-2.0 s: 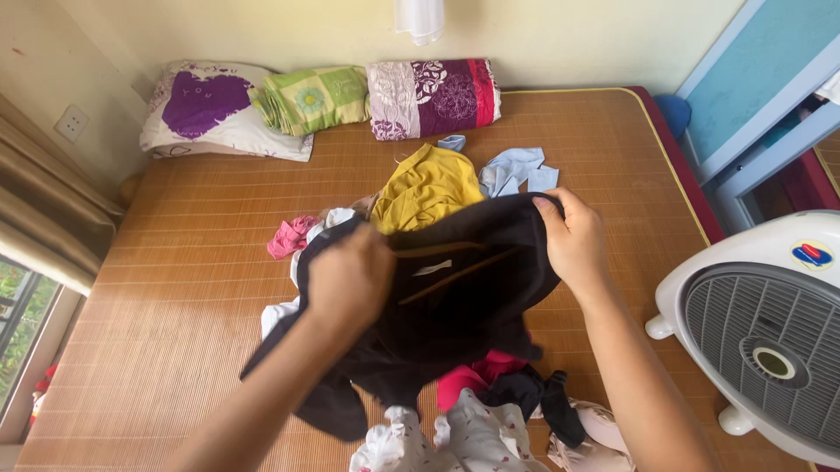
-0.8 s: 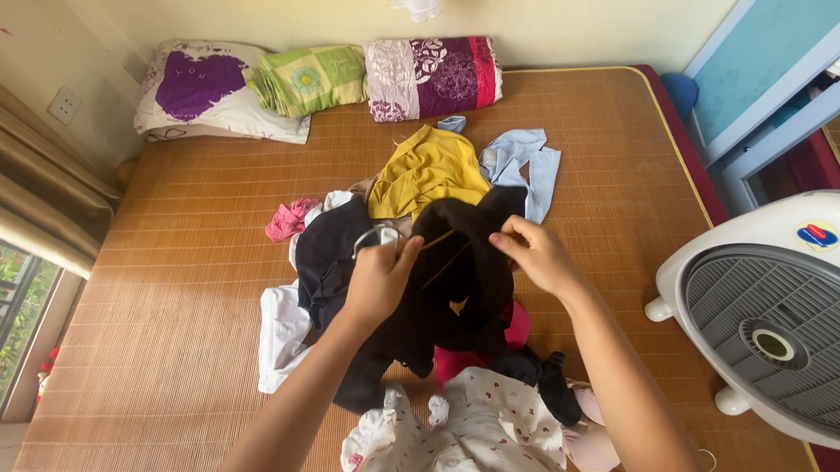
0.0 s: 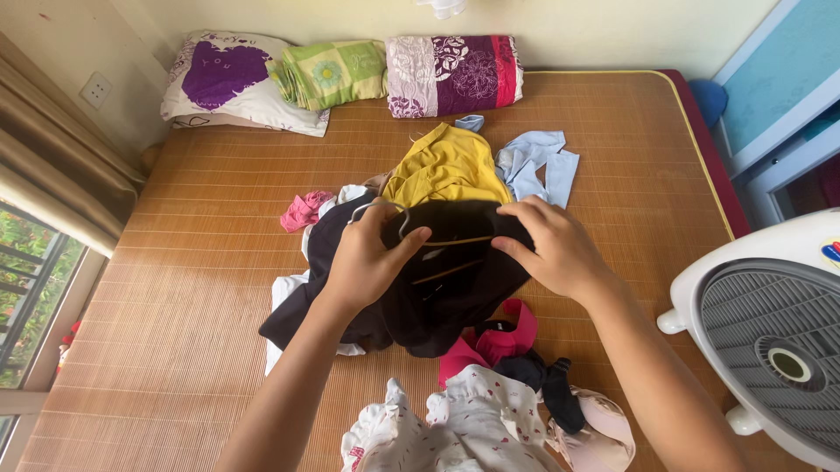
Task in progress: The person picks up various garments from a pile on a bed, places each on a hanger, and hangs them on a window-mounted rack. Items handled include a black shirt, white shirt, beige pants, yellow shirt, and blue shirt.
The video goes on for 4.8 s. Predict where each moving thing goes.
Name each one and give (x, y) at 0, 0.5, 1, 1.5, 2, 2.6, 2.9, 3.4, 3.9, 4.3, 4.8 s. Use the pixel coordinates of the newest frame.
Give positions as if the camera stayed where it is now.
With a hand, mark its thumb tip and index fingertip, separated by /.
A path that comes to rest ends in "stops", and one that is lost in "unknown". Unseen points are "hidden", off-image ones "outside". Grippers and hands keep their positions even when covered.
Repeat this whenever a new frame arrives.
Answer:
black collared shirt: (420, 288) (443, 313) (483, 284) (438, 274) (464, 278) (442, 294) (438, 285) (423, 285) outside outside hidden
gold hanger with silver hook: (446, 253) (455, 253) (487, 217) (441, 226) (418, 220) (430, 221) (419, 221) (448, 194) (611, 434) outside hidden
left hand: (425, 231)/(398, 216) (406, 251)/(401, 216) (357, 247)/(339, 224) (332, 226)/(310, 236) (301, 225)/(288, 241) (321, 231)/(303, 243) (316, 238)/(309, 243) (285, 206)/(284, 200) (440, 284)/(437, 275) outside unknown
right hand: (499, 245)/(503, 214) (487, 251)/(497, 240) (550, 219)/(572, 198) (582, 215)/(580, 218) (665, 176)/(656, 202) (534, 240)/(543, 219) (512, 220)/(530, 211) (564, 231)/(592, 218) outside outside unknown

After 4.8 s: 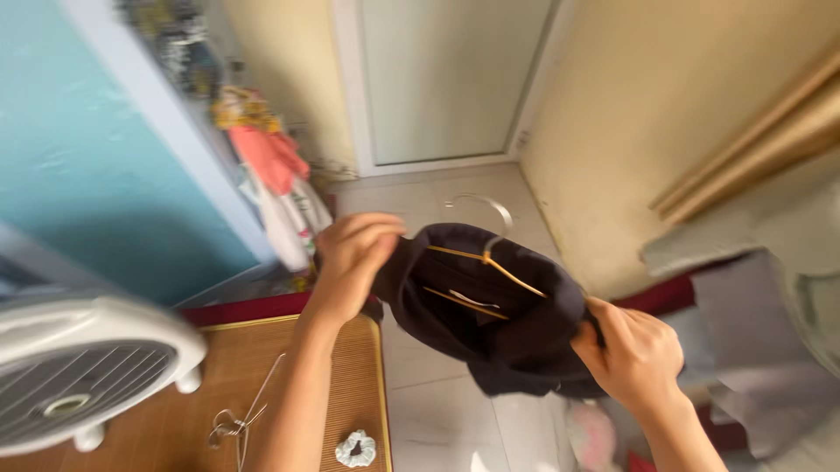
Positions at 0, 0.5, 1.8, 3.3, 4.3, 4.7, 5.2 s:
black collared shirt: (486, 321) (667, 305) outside (835, 277) hidden hidden hidden
gold hanger with silver hook: (479, 275) (682, 245) outside hidden hidden hidden hidden
left hand: (390, 237)/(398, 233) (652, 169)/(631, 165) outside (626, 419)/(613, 439) outside outside outside
right hand: (589, 320)/(589, 304) (781, 323)/(795, 312) outside (537, 452)/(557, 455) outside outside outside

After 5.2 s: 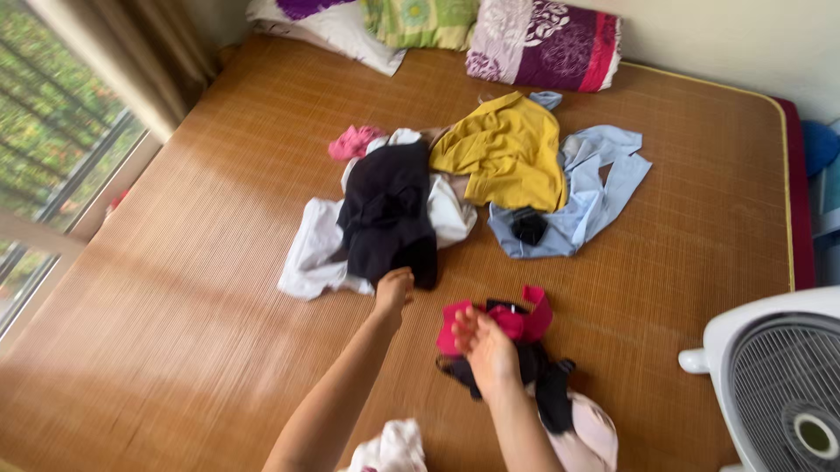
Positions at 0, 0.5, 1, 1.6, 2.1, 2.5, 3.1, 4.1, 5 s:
black sleeveless top: (390, 214) (396, 223) (393, 220) (405, 263) (515, 233) (523, 291) (507, 323) (528, 276) (502, 301)
left hand: (411, 278)/(412, 269) (397, 276)/(388, 264) (398, 200)/(412, 181) (450, 266)/(486, 248) (472, 270)/(476, 248) (537, 338)/(553, 341) (499, 204)/(500, 196) (493, 268)/(494, 272) (502, 212)/(520, 252)
right hand: (482, 320)/(468, 312) (459, 270)/(449, 265) (419, 235)/(431, 215) (432, 189)/(431, 176) (515, 151)/(514, 140) (502, 193)/(497, 184) (498, 195)/(491, 188) (560, 221)/(557, 215) (578, 321)/(591, 298)

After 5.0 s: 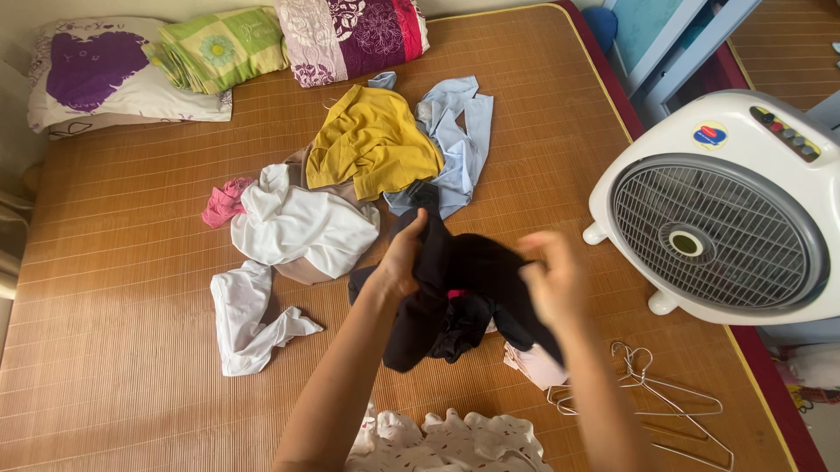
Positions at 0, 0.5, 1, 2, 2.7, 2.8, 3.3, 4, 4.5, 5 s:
black sleeveless top: (459, 282) (473, 283) (464, 248) (473, 271) (453, 257) (452, 270) (481, 313) (448, 239) (456, 272) (460, 281)
left hand: (423, 209)/(455, 236) (434, 299)/(419, 288) (478, 200)/(499, 198) (489, 256)/(493, 238) (449, 227)/(469, 220) (441, 230)/(461, 228) (484, 299)/(495, 290) (475, 235)/(467, 224) (498, 262)/(489, 245) (433, 293)/(429, 266)
right hand: (529, 273)/(530, 248) (440, 256)/(466, 247) (475, 322)/(497, 282) (479, 282)/(486, 246) (484, 304)/(480, 290) (500, 282)/(508, 272) (486, 275)/(478, 270) (494, 257)/(510, 258) (497, 260)/(505, 239) (513, 239)/(502, 240)

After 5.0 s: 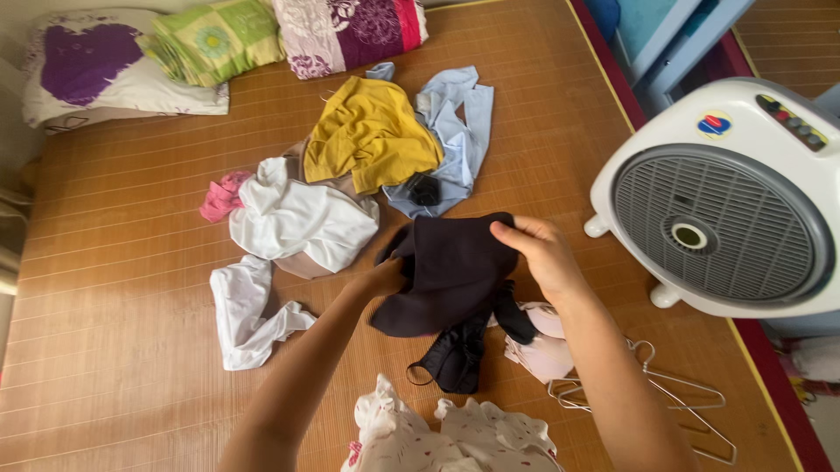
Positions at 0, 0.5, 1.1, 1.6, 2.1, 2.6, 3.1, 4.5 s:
black sleeveless top: (446, 273) (457, 201) (388, 303) (359, 296) (361, 295) (407, 340) (387, 347) (535, 335)
left hand: (419, 285)/(414, 258) (392, 181)/(375, 166) (348, 309)/(352, 304) (335, 298)/(344, 289) (322, 300)/(334, 303) (315, 316)/(318, 314) (299, 350)/(300, 336) (466, 269)/(466, 258)
right hand: (498, 230)/(487, 231) (586, 186)/(592, 216) (401, 371)/(401, 369) (385, 309)/(367, 286) (401, 295)/(394, 283) (499, 334)/(507, 315) (480, 362)/(479, 346) (601, 322)/(617, 320)

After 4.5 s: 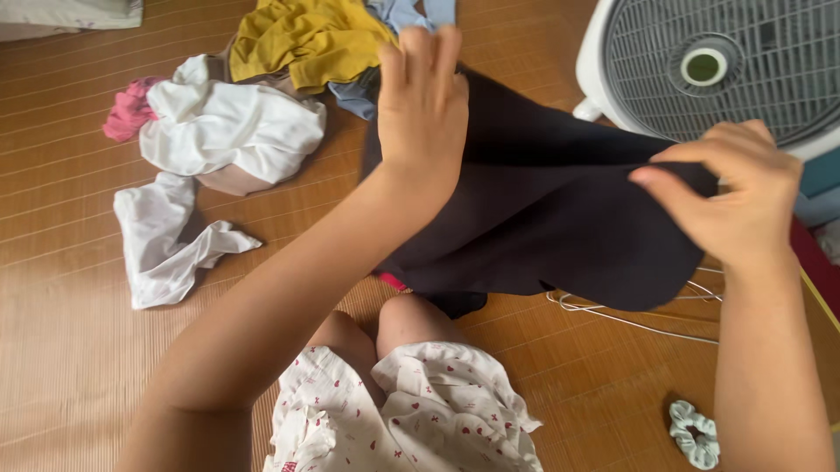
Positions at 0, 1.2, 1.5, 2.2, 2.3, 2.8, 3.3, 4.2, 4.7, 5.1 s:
black sleeveless top: (538, 210) (481, 280) (480, 281) (486, 280) (483, 280) (481, 276) (478, 275) (478, 287) stops
silver wire hanger: (643, 317) (661, 308) (684, 283) (635, 263) (651, 266) (638, 295) (709, 256) (612, 176) (724, 194) (724, 204)
silver wire hanger: (689, 291) (689, 291) (689, 291) (658, 299) (654, 293) (655, 314) (583, 312) (609, 324) (601, 309) (622, 330)
thin gold wire hanger: (679, 323) (679, 323) (679, 323) (659, 283) (640, 289) (638, 290) (677, 293) stops
left hand: (429, 121)/(429, 106) (487, 273)/(516, 228) (486, 274)/(514, 229) (486, 272)/(513, 231) (485, 272)/(512, 231) (486, 269)/(515, 229) (490, 265)/(518, 229) (588, 250)/(595, 264) (581, 293)/(588, 273) (573, 332)/(620, 350)
right hand: (641, 171)/(667, 163) (608, 304)/(627, 313) (628, 309)/(643, 299) (625, 319)/(622, 293) (633, 318)/(635, 300) (667, 352)/(646, 320) (718, 328)/(710, 303) (618, 291)/(608, 261) (709, 296)/(729, 264) (758, 322)/(771, 280)

